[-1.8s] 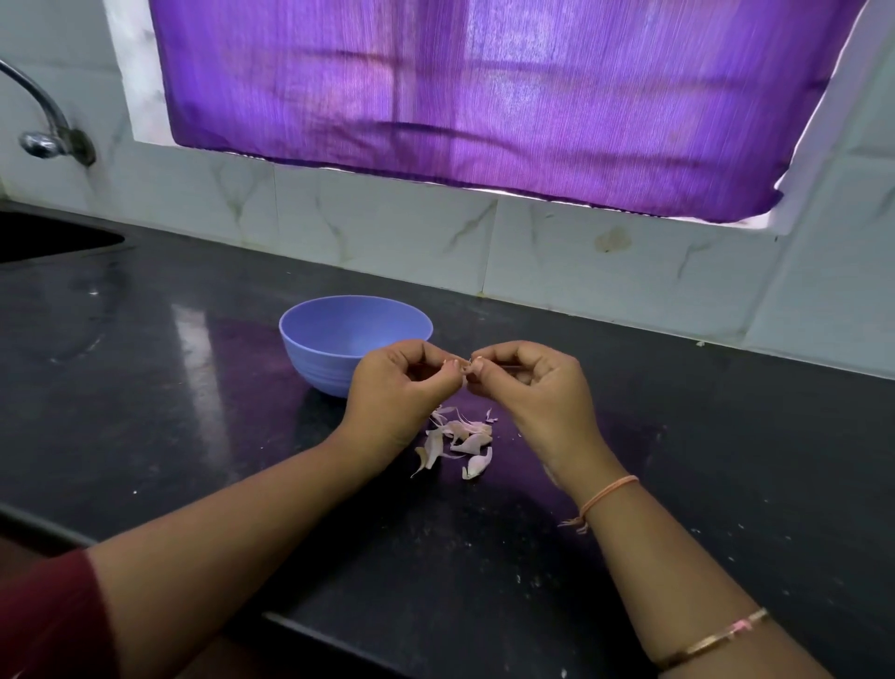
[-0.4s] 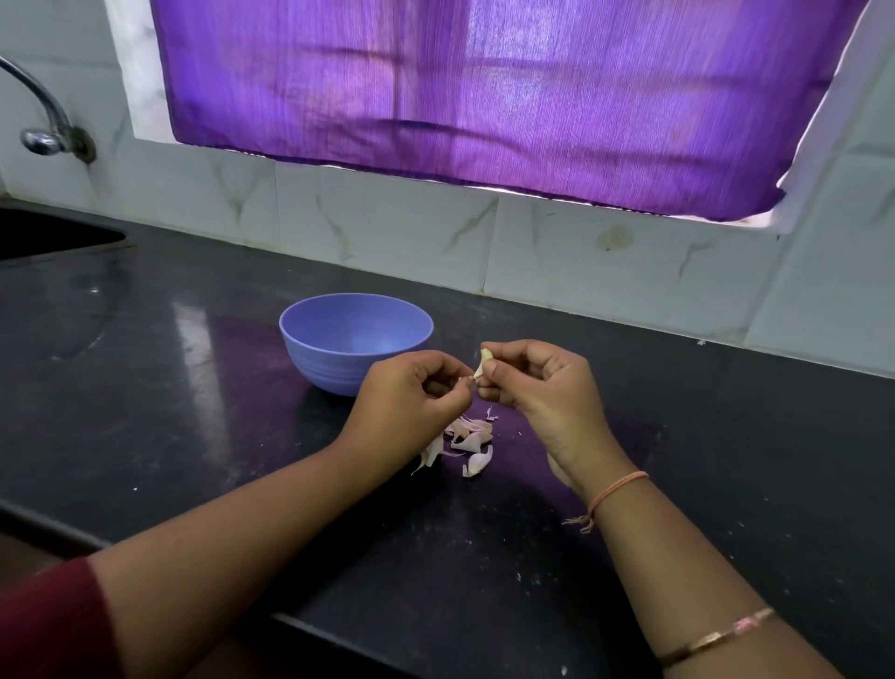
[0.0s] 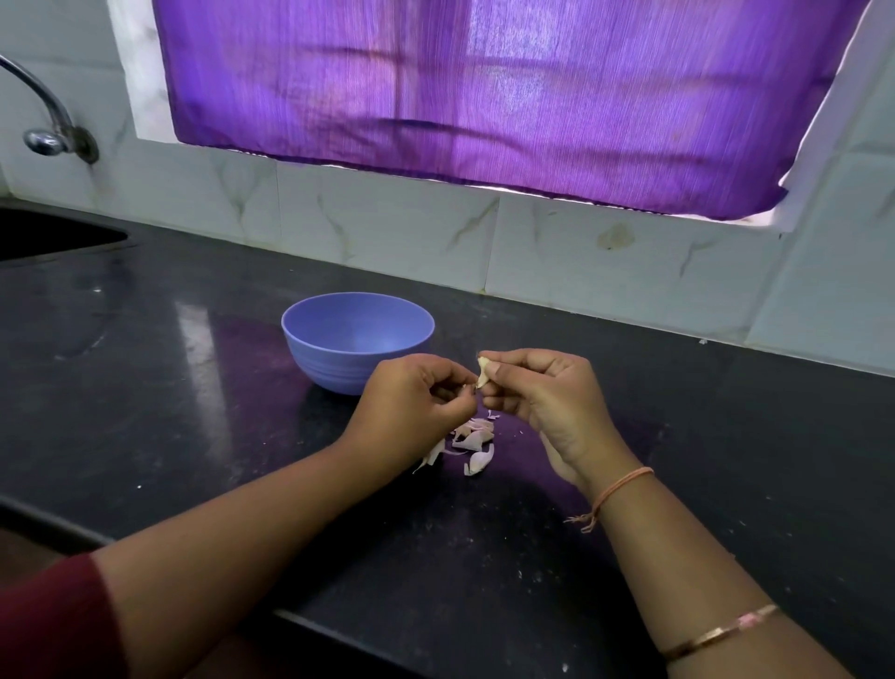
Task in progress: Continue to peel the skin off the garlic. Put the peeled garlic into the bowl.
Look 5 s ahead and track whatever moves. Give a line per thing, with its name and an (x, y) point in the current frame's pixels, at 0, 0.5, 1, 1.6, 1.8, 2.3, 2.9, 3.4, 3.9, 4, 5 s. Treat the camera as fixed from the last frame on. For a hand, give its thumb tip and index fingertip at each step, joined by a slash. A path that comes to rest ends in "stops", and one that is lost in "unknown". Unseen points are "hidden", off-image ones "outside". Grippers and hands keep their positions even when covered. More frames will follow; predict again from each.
small garlic clove: (485, 370) (483, 382) (498, 377) (484, 375) (481, 375) (485, 378) (400, 325) hidden hidden hidden hidden
white garlic clove: (478, 461) (478, 461) (478, 461) (478, 461) (478, 461) (478, 461) (478, 461) (478, 461) (478, 461) (476, 462) (496, 414)
left hand: (469, 387)/(481, 382) (465, 382)/(472, 382) (467, 380)/(467, 375) (461, 378)/(466, 378) (465, 381)/(465, 385) (484, 397)/(481, 371) (454, 388)/(450, 401) (438, 372)/(452, 365) (443, 375)/(460, 364) (445, 373)/(461, 364) (452, 368)/(460, 354)
right hand: (485, 368)/(478, 359) (483, 383)/(471, 373) (492, 383)/(479, 359) (486, 371)/(481, 368) (479, 369)/(480, 365) (485, 364)/(478, 350) (408, 313)/(406, 317) (476, 383)/(473, 385) (486, 447)/(465, 440) (484, 469)/(462, 457) (489, 434)/(494, 415)

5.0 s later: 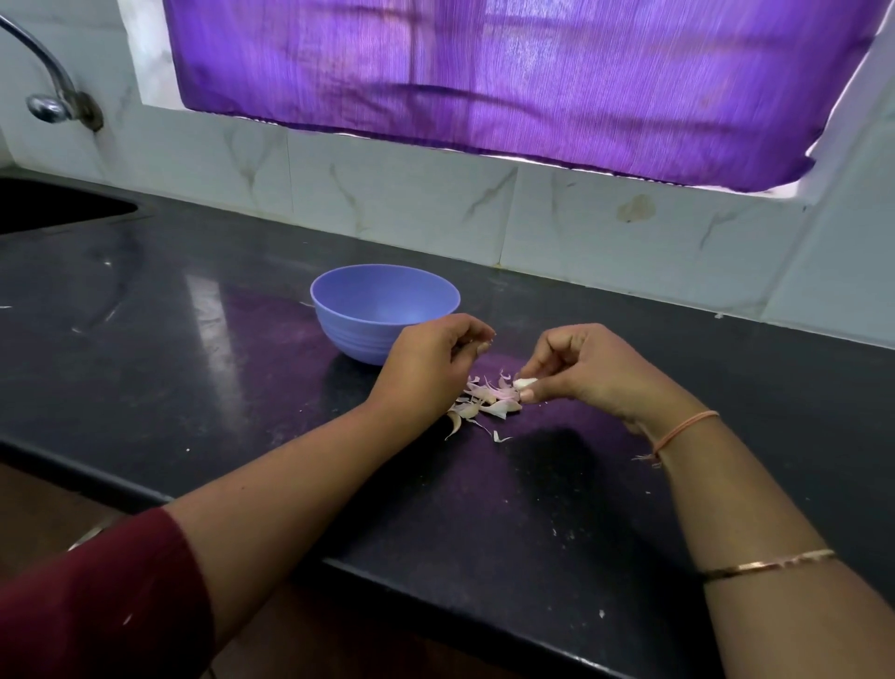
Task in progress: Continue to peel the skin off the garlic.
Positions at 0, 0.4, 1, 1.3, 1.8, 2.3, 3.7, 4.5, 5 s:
white garlic clove: (526, 384) (540, 349) (559, 287) (527, 393) (519, 344) (520, 352) (515, 354) (499, 338) (498, 338)
left hand: (481, 339)/(488, 326) (483, 340)/(489, 328) (485, 339)/(492, 328) (486, 340)/(491, 329) (502, 344)/(518, 333) (507, 352)/(519, 346) (502, 351)/(516, 352) (481, 329)/(491, 333) (486, 335)/(493, 336)
right hand: (519, 403)/(524, 385) (539, 348)/(540, 342) (567, 281)/(564, 288) (536, 390)/(533, 397) (522, 340)/(518, 344) (519, 338)/(518, 353) (511, 337)/(514, 356) (510, 335)/(508, 311) (499, 342)/(498, 335)

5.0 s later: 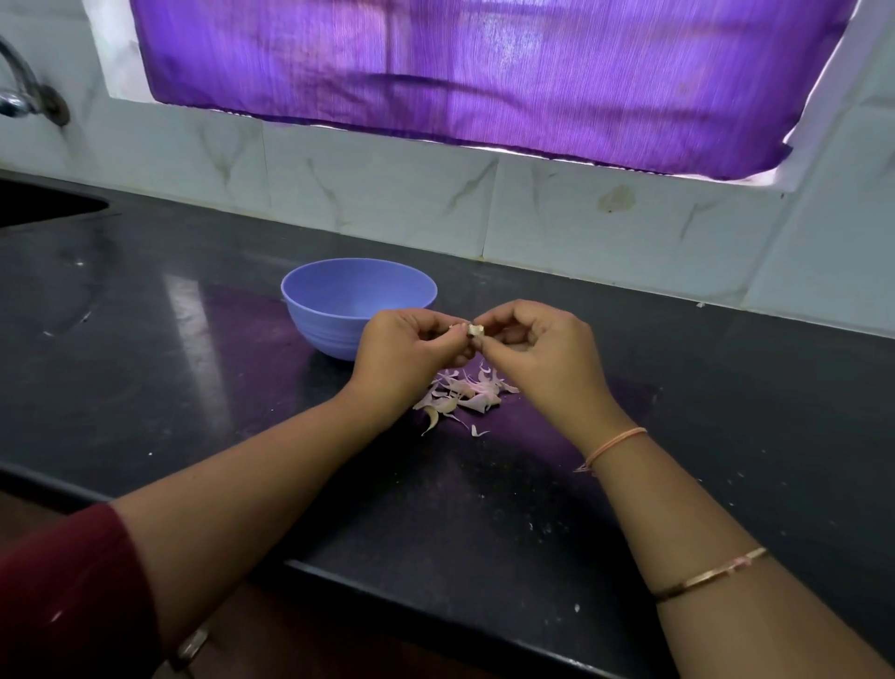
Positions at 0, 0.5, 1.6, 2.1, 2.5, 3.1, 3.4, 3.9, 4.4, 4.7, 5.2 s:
white garlic clove: (475, 330) (508, 316) (487, 336) (482, 337) (479, 333) (502, 305) (497, 319) (484, 334) stops
right hand: (476, 335)/(474, 328) (511, 317)/(501, 302) (483, 342)/(486, 333) (484, 340)/(481, 339) (479, 336)/(479, 328) (508, 305)/(500, 294) (502, 318)/(492, 312) (485, 334)/(480, 326) (487, 340)/(483, 337) (485, 338)/(485, 341) (477, 333)/(476, 333)

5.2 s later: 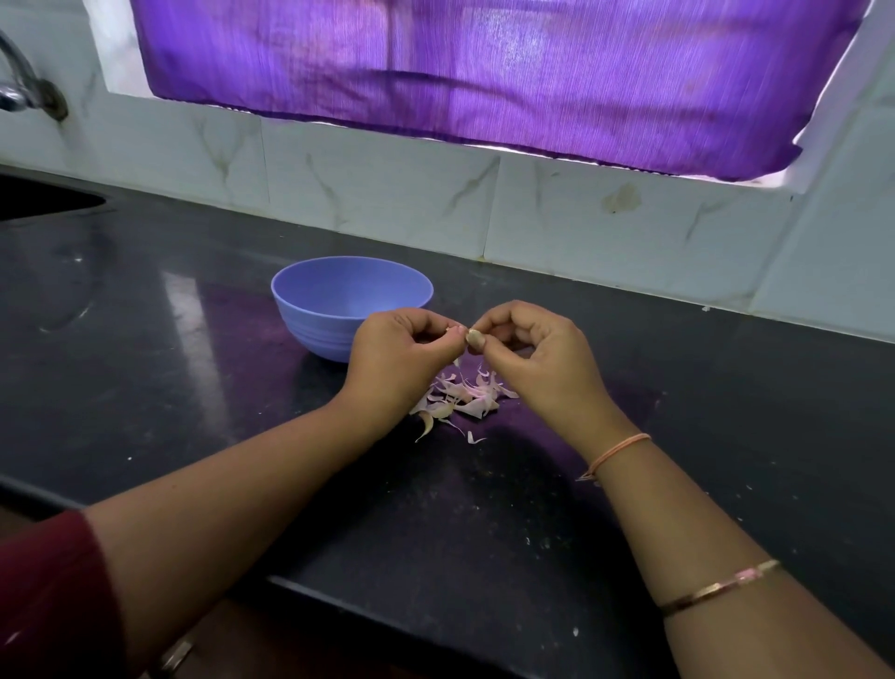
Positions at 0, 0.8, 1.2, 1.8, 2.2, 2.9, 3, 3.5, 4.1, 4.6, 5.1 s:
white garlic clove: (475, 339) (479, 336) (476, 334) (491, 328) (489, 332) (480, 329) (478, 331) (471, 338) (496, 312) (519, 300) (484, 332)
left hand: (459, 327)/(466, 339) (471, 333)/(474, 334) (460, 329)/(468, 337) (469, 325)/(463, 353) (464, 335)/(479, 330) (472, 329)/(483, 332) (471, 330)/(481, 335) (464, 342)/(468, 354) (456, 332)/(466, 342) (447, 333)/(461, 345) (455, 336)/(463, 314)
right hand: (474, 336)/(472, 336) (484, 337)/(475, 332) (466, 343)/(459, 329) (481, 334)/(493, 284) (481, 343)/(482, 323) (479, 339)/(475, 320) (481, 340)/(476, 325) (478, 344)/(473, 338) (492, 325)/(492, 305) (520, 303)/(513, 291) (485, 331)/(474, 320)

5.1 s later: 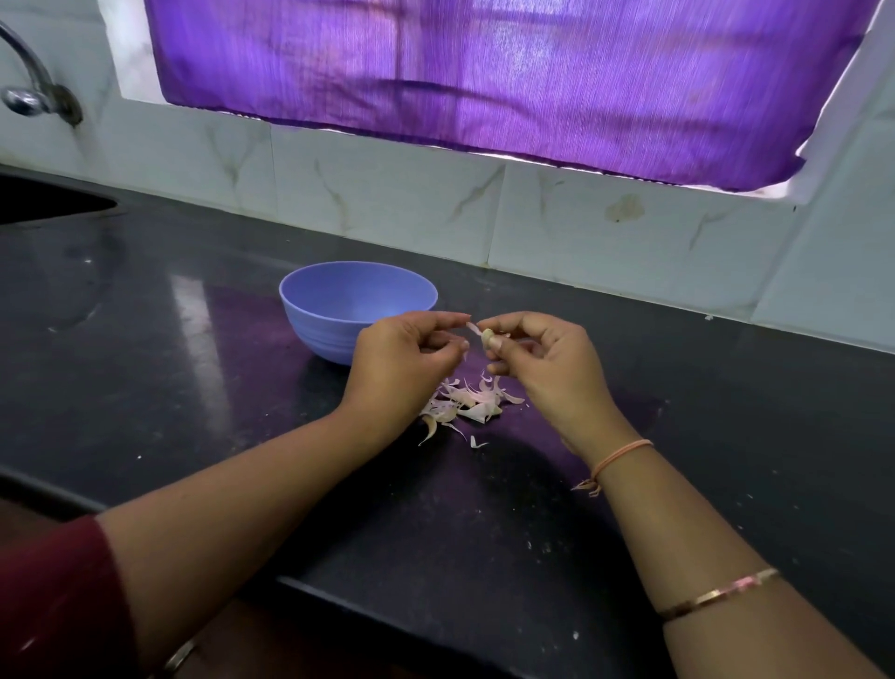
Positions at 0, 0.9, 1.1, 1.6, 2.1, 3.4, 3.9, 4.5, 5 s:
left hand: (460, 341)/(468, 320) (466, 341)/(474, 341) (461, 337)/(472, 338) (451, 342)/(459, 353) (478, 343)/(479, 341) (477, 354)/(486, 348) (474, 355)/(473, 369) (465, 352)/(477, 357) (471, 345)/(465, 363)
right hand: (489, 337)/(479, 326) (485, 349)/(478, 343) (471, 350)/(471, 339) (489, 326)/(492, 315) (498, 335)/(494, 321) (496, 342)/(487, 335) (493, 342)/(487, 342) (490, 360)/(477, 341) (494, 359)/(483, 326)

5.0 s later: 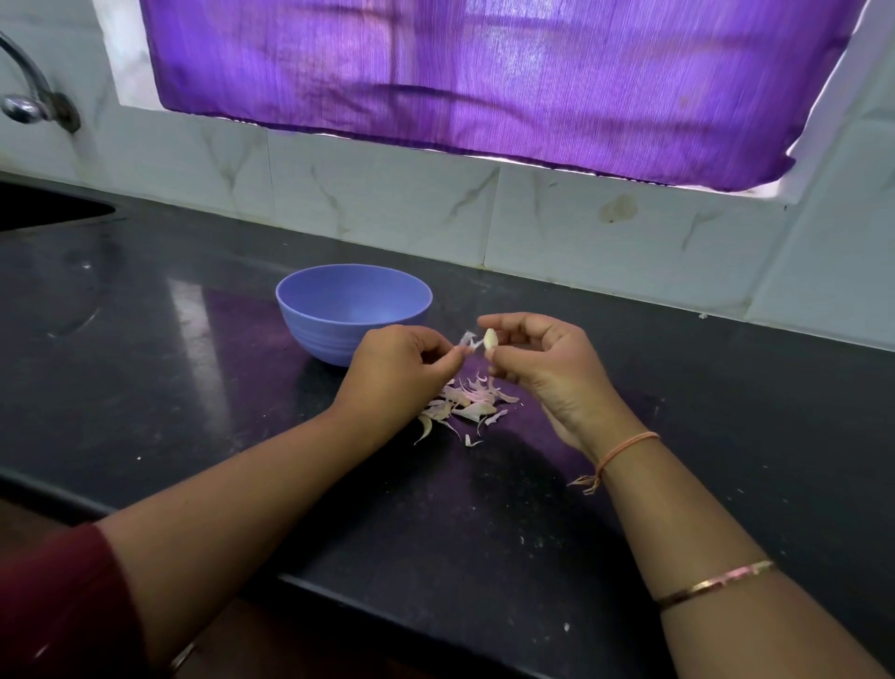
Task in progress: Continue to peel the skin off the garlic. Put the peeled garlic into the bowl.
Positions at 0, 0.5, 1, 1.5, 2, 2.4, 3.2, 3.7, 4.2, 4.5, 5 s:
white garlic clove: (491, 340) (478, 342) (477, 342) (478, 341) (477, 343) (487, 340) (462, 300) hidden hidden hidden hidden
angular white garlic clove: (471, 412) (471, 412) (471, 412) (471, 412) (471, 412) (471, 412) (471, 412) (471, 412) (471, 412) (470, 412) (484, 371)
left hand: (464, 345)/(459, 363) (466, 346)/(475, 355) (464, 343)/(470, 353) (469, 346)/(477, 351) (464, 344)/(471, 353) (456, 334)/(463, 350) (471, 361)/(474, 354) (463, 349)/(460, 364) (455, 350)/(466, 345) (448, 353)/(467, 347) (460, 354)/(474, 348)
right hand: (487, 358)/(476, 326) (468, 354)/(469, 320) (474, 360)/(468, 320) (471, 356)/(468, 327) (470, 363)/(469, 330) (484, 344)/(474, 325) (459, 287)/(462, 281) (415, 273)/(406, 276) (482, 381)/(472, 375) (480, 405)/(464, 394) (489, 373)/(471, 360)

